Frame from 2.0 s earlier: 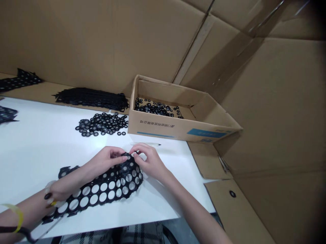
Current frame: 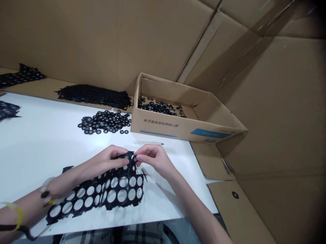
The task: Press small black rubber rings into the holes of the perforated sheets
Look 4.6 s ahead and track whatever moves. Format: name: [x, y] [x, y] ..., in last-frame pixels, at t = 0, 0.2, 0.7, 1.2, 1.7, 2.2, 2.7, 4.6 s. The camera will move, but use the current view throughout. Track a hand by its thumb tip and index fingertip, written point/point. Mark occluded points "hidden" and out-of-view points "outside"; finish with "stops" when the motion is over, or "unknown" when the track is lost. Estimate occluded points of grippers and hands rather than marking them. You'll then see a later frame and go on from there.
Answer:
black perforated rubber sheet: [102, 189] [100, 191] [99, 192] [99, 195] [100, 185] [97, 188] [93, 197] hidden
left hand: [133, 160]/[136, 167] [133, 165]/[135, 170] [130, 169]/[131, 174] [129, 175]/[117, 177] [133, 163]/[122, 167] [133, 166]/[124, 169] [130, 174]/[132, 173] unknown
right hand: [136, 158]/[136, 156] [136, 161]/[135, 159] [135, 167]/[132, 164] [130, 176]/[131, 172] [134, 161]/[138, 158] [133, 158]/[135, 157] [135, 169]/[135, 168] unknown

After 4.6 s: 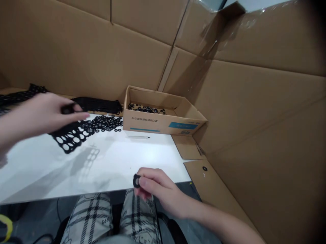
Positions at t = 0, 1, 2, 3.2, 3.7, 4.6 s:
black perforated rubber sheet: hidden [101, 155] [113, 153] [108, 149] [109, 149] [111, 151]
small black rubber ring: [137, 181] [206, 168] [199, 163] stops
right hand: [138, 179]/[140, 197] [210, 166]/[211, 171] [128, 141]/[130, 143] [125, 130]/[125, 127] [121, 138]/[123, 136] [137, 134]/[138, 126]

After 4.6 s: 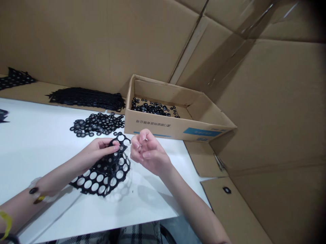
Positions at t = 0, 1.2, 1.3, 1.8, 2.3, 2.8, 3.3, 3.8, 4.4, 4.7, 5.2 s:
black perforated rubber sheet: [103, 173] [102, 175] [101, 175] [106, 179] [107, 179] [110, 175] [111, 176] [96, 172] [102, 176] [99, 175] [97, 179]
left hand: [120, 148]/[120, 150] [121, 157]/[119, 157] [121, 157]/[116, 159] [124, 163]/[123, 164] [125, 166]/[123, 167] [109, 135]/[115, 131] [108, 138]/[120, 137] [105, 160]/[99, 162] [122, 155]/[122, 155] [122, 150]/[121, 152] [123, 153]/[124, 155]
right hand: [142, 158]/[144, 141] [123, 155]/[123, 149] [123, 155]/[123, 151] [140, 138]/[140, 140] [129, 141]/[125, 144] [129, 147]/[132, 151] [131, 148]/[133, 153] [132, 145]/[132, 151] [128, 149]/[132, 152] [131, 145]/[132, 145] [127, 152]/[128, 154]

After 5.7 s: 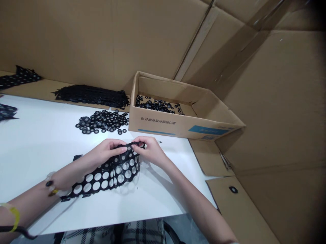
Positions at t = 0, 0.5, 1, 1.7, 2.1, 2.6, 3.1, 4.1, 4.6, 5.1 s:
left hand: [129, 150]/[132, 151] [127, 148]/[125, 154] [128, 147]/[123, 152] [126, 160]/[121, 162] [127, 151]/[126, 152] [129, 150]/[126, 151] [126, 147]/[125, 150] [126, 152]/[124, 152] [127, 165]/[121, 167] [117, 136]/[115, 115]
right hand: [133, 146]/[131, 146] [125, 152]/[130, 154] [130, 146]/[133, 147] [136, 138]/[135, 127] [129, 151]/[132, 150] [132, 148]/[131, 151] [132, 144]/[132, 140] [134, 141]/[136, 141] [133, 141]/[130, 132] [132, 150]/[133, 150]

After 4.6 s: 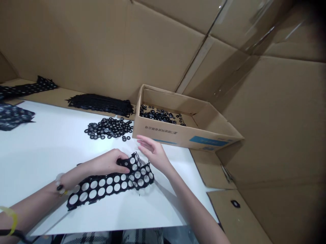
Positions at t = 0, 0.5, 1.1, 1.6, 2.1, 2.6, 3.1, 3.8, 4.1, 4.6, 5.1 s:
left hand: [131, 171]/[125, 173] [124, 143]/[122, 122] [133, 155]/[132, 156] [131, 152]/[131, 158] [130, 153]/[129, 159] [131, 156]/[129, 158] [128, 166]/[125, 164] [131, 155]/[128, 156] [132, 155]/[128, 157] [133, 154]/[133, 156] [132, 151]/[123, 159]
right hand: [138, 148]/[135, 139] [136, 156]/[137, 156] [136, 154]/[136, 157] [134, 152]/[136, 148] [128, 159]/[131, 160] [135, 153]/[135, 153] [126, 135]/[123, 128] [133, 155]/[135, 153] [134, 155]/[136, 146] [136, 151]/[143, 141] [129, 156]/[132, 156]

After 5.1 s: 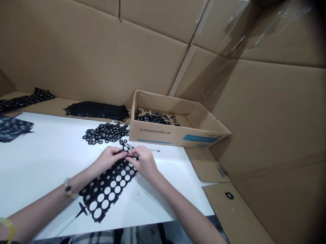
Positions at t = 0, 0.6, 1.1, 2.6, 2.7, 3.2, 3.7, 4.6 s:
black perforated rubber sheet: [111, 183] [109, 183] [110, 182] [116, 179] [116, 182] [113, 177] [112, 178] [108, 178]
left hand: [128, 152]/[121, 161] [126, 165]/[121, 168] [126, 166]/[120, 168] [128, 161]/[130, 161] [128, 164]/[129, 164] [127, 157]/[127, 159] [129, 157]/[129, 160] [127, 153]/[125, 159]
right hand: [126, 157]/[129, 157] [142, 142]/[143, 141] [130, 156]/[129, 148] [137, 150]/[137, 145] [137, 146]/[137, 135] [130, 157]/[129, 156] [131, 158]/[130, 150] [124, 161]/[126, 163]

